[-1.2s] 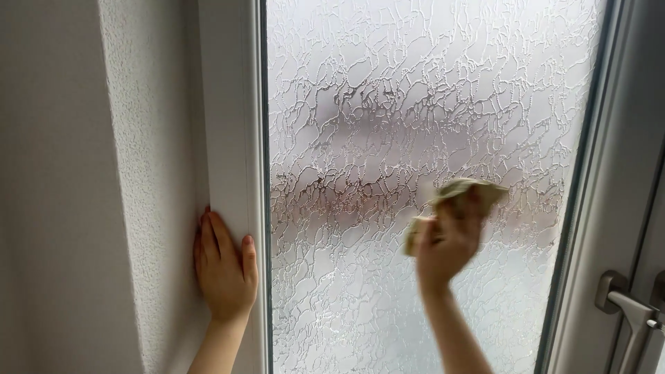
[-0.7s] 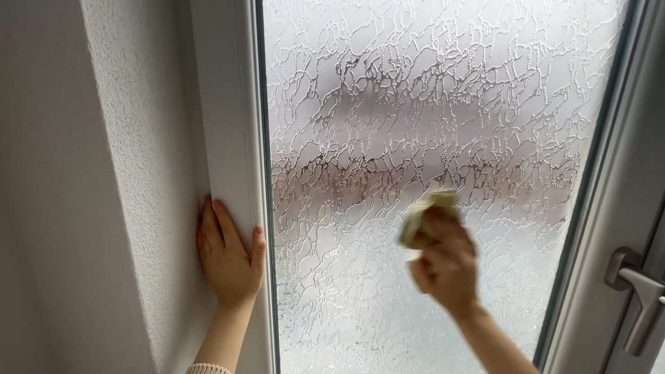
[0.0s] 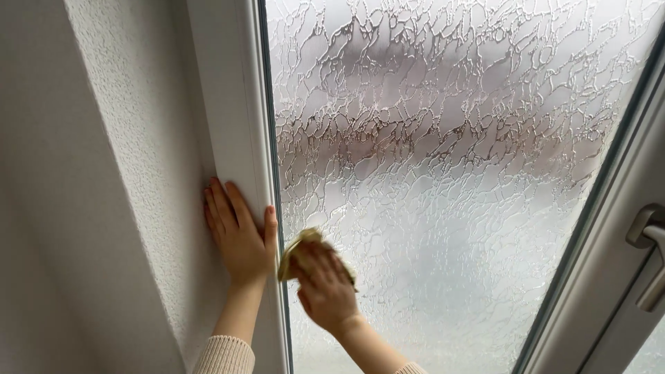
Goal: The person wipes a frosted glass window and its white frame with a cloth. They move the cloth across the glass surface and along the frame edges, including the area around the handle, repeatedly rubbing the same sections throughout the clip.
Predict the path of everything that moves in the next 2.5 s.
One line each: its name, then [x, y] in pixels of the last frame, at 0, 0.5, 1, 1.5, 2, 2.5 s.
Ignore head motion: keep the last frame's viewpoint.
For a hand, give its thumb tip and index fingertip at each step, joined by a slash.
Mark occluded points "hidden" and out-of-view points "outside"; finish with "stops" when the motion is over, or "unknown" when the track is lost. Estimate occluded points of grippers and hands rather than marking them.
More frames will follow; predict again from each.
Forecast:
yellow-green cleaning cloth: [310, 256] [532, 298] [337, 285] [476, 296] [346, 183] [562, 201]
left hand: [270, 209]/[229, 184] [268, 219]/[228, 198] [269, 231]/[232, 210] [271, 233]/[234, 212] [270, 231]/[235, 209] [267, 161]/[223, 139]
right hand: [308, 280]/[297, 261] [508, 308]/[509, 300] [320, 305]/[317, 285] [458, 311]/[453, 300] [338, 219]/[332, 192] [532, 212]/[539, 191]

